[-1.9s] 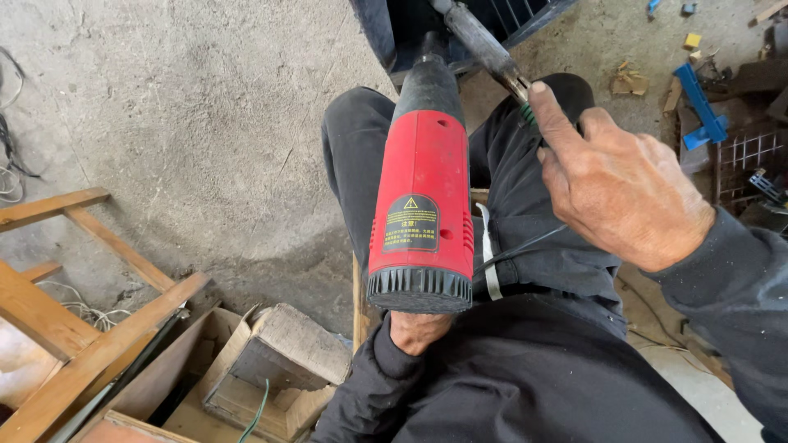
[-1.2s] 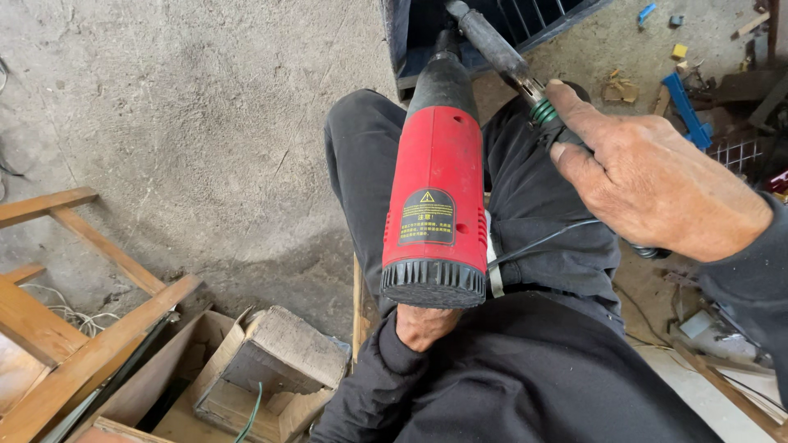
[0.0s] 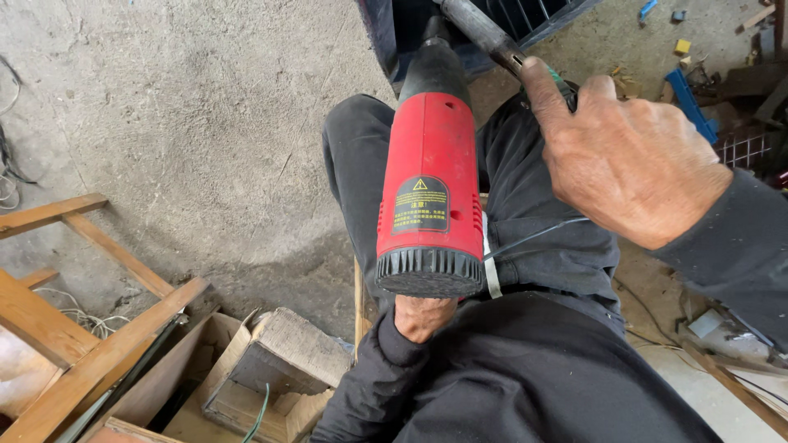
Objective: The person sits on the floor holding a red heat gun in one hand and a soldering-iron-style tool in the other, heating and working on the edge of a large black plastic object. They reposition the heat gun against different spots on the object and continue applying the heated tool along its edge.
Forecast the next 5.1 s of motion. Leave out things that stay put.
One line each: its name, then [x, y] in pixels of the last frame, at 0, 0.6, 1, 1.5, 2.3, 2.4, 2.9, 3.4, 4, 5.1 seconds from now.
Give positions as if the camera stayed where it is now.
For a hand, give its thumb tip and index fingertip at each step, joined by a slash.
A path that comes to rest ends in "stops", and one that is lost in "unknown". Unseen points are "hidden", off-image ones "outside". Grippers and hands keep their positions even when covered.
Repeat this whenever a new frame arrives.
red heat gun: [431, 167] [481, 275] [471, 291] [466, 329] [458, 307] [459, 309] [463, 318] [462, 325] [465, 329] [458, 331]
soldering iron with green handle: [542, 80] [578, 253] [561, 277] [521, 328] [512, 322] [513, 322] [525, 332] [522, 340] [524, 336] [515, 326]
left hand: [474, 272]/[479, 241] [501, 357]/[509, 338] [488, 368]/[495, 351] [482, 373]/[486, 359] [472, 363]/[477, 351] [472, 363]/[477, 352] [478, 370]/[483, 357] [478, 376]/[482, 363] stops
right hand: [585, 153]/[560, 68] [610, 296]/[602, 237] [586, 317]/[571, 258] [530, 349]/[532, 311] [520, 346]/[514, 306] [523, 344]/[516, 306] [531, 352]/[526, 315] [527, 364]/[530, 329] [533, 361]/[530, 323] [527, 350]/[525, 312]

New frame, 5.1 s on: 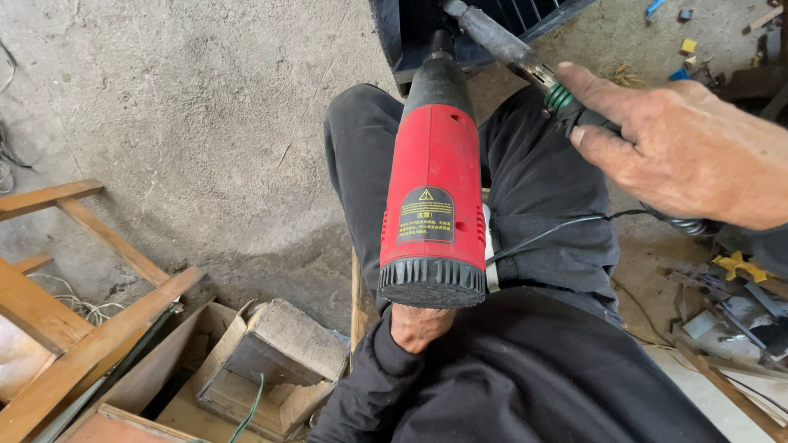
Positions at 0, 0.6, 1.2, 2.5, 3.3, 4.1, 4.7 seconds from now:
red heat gun: [433, 178] [444, 176] [438, 170] [446, 175] [448, 175] [450, 179] [458, 181]
soldering iron with green handle: [558, 96] [586, 100] [538, 131] [524, 145] [529, 144] [518, 154] [542, 165]
left hand: [458, 271]/[466, 239] [466, 276]/[472, 243] [462, 257]/[459, 228] [470, 266]/[469, 236] [476, 266]/[476, 242] [475, 265]/[473, 239] [474, 253]/[480, 236]
right hand: [585, 140]/[583, 65] [604, 139]/[589, 64] [537, 184]/[544, 118] [520, 175]/[541, 131] [528, 178]/[546, 130] [514, 187]/[532, 138] [536, 197]/[554, 150]

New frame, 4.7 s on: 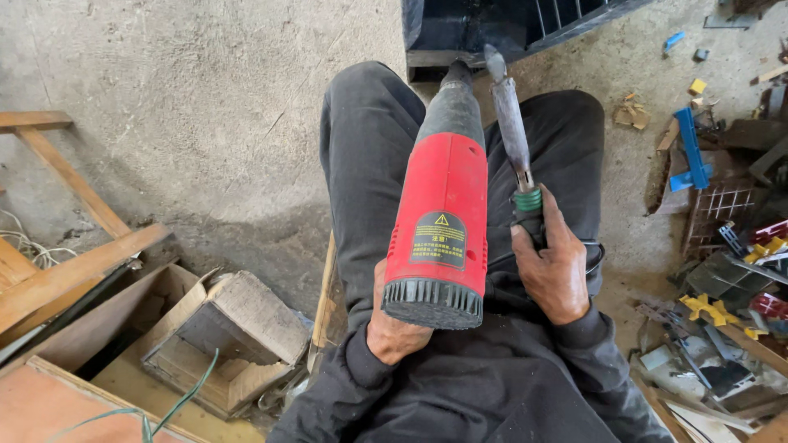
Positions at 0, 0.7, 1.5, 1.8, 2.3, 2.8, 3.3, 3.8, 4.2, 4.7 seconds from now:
red heat gun: [443, 202] [441, 204] [437, 188] [434, 181] [438, 174] [444, 171] [442, 180] [455, 187] stops
soldering iron with green handle: [527, 198] [512, 194] [554, 162] [551, 148] [543, 150] [541, 140] [538, 145] [545, 146] [561, 171] [547, 158]
left hand: [447, 276]/[455, 260] [446, 282]/[452, 267] [442, 278]/[448, 247] [437, 270]/[451, 243] [446, 266]/[454, 242] [451, 261]/[456, 248] [453, 268]/[458, 250] [463, 268]/[467, 255] [461, 274]/[467, 261] [464, 274]/[467, 262]
right hand: [516, 228]/[541, 186] [503, 222]/[529, 178] [551, 207]/[572, 142] [550, 200]/[571, 122] [566, 191]/[541, 164] [503, 234]/[533, 174] [522, 207]/[541, 175] [534, 214]/[550, 182] [543, 226]/[565, 196] [530, 223]/[551, 195]

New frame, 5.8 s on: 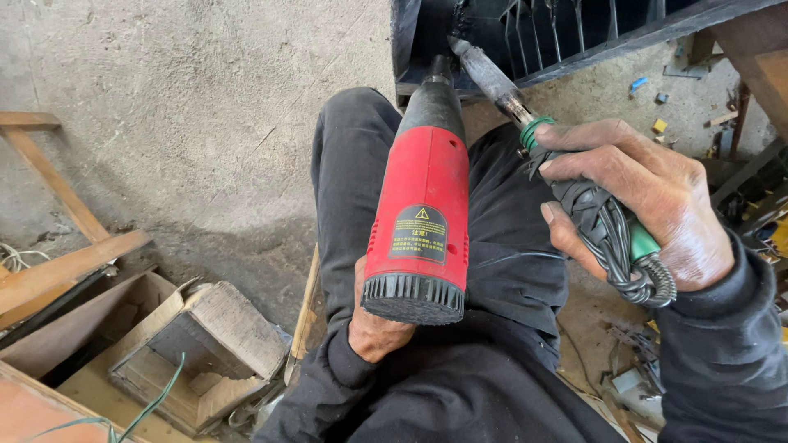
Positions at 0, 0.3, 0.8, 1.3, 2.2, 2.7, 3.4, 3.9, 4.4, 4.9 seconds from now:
red heat gun: [424, 196] [422, 197] [426, 195] [425, 188] [427, 191] [424, 196] [422, 199] [415, 200] [409, 175] [413, 163]
soldering iron with green handle: [536, 133] [540, 134] [539, 142] [526, 138] [543, 106] [545, 118] [534, 153] [523, 152] [510, 129] [495, 131]
left hand: [437, 275]/[439, 259] [432, 271]/[436, 255] [427, 267]/[435, 251] [441, 268]/[445, 253] [442, 273]/[444, 257] [429, 270]/[436, 251] [436, 280]/[436, 260] [428, 283]/[432, 257] [423, 272]/[434, 243] [429, 257]/[437, 231]
right hand: [545, 205]/[552, 170] [548, 211]/[553, 177] [545, 217]/[552, 185] [529, 224]/[530, 184] [552, 174]/[568, 140] [563, 187]/[582, 153] [529, 210]/[552, 185] [526, 221]/[534, 193] [513, 217]/[511, 176] [486, 211]/[490, 173]

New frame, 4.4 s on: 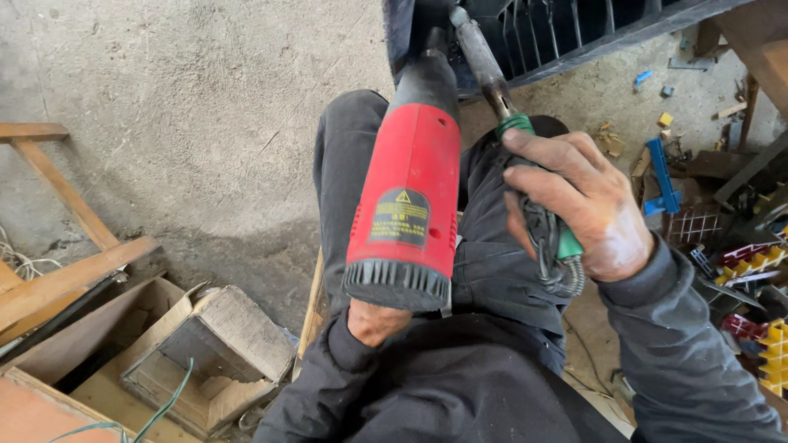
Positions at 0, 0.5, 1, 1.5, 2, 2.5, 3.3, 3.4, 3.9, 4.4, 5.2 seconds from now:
red heat gun: [411, 175] [415, 163] [424, 171] [424, 178] [416, 174] [423, 148] [423, 162] [423, 163] [425, 166] [428, 183] [425, 186]
soldering iron with green handle: [513, 128] [499, 130] [490, 143] [488, 148] [491, 144] [522, 84] [516, 107] [517, 108] [516, 109] [518, 112] [537, 147]
left hand: [424, 272]/[435, 243] [430, 257]/[439, 231] [433, 248]/[436, 234] [433, 252]/[434, 240] [430, 260]/[434, 243] [433, 254]/[444, 230] [433, 258]/[449, 233] [434, 258]/[448, 234] [436, 260]/[448, 237] [446, 271]/[456, 247] [441, 276]/[445, 247]
right hand: [515, 217]/[513, 174] [488, 211]/[492, 171] [484, 225]/[483, 184] [479, 230]/[480, 188] [487, 204]/[494, 175] [524, 167]/[531, 125] [523, 181]/[529, 141] [522, 183]/[527, 142] [523, 185]/[529, 144] [529, 184]/[536, 145] [529, 202]/[559, 178]

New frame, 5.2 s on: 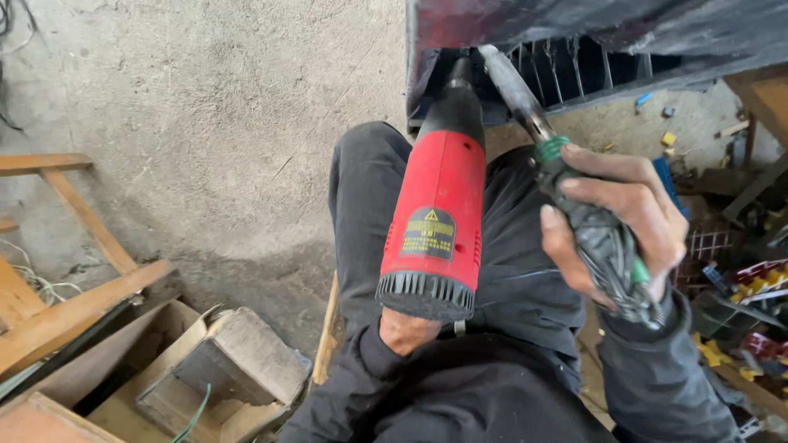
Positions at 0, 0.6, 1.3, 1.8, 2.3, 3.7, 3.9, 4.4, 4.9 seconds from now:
red heat gun: [440, 194] [433, 179] [435, 205] [442, 206] [442, 212] [444, 224] [441, 229] [439, 233] [442, 219]
soldering iron with green handle: [552, 151] [535, 128] [547, 140] [561, 133] [558, 136] [547, 146] [545, 152] [546, 176] [541, 162]
left hand: [455, 282]/[460, 253] [447, 273]/[456, 249] [448, 295]/[452, 267] [452, 297]/[460, 270] [454, 299]/[458, 269] [412, 278]/[441, 273] [426, 304]/[454, 293] [440, 308]/[452, 285] [405, 273]/[437, 268]
right hand: [545, 203]/[573, 179] [532, 191]/[557, 162] [538, 202]/[565, 177] [564, 200]/[590, 166] [572, 209]/[586, 174] [553, 216]/[563, 184] [550, 221]/[560, 194] [550, 239]/[562, 213] [549, 245]/[548, 208]

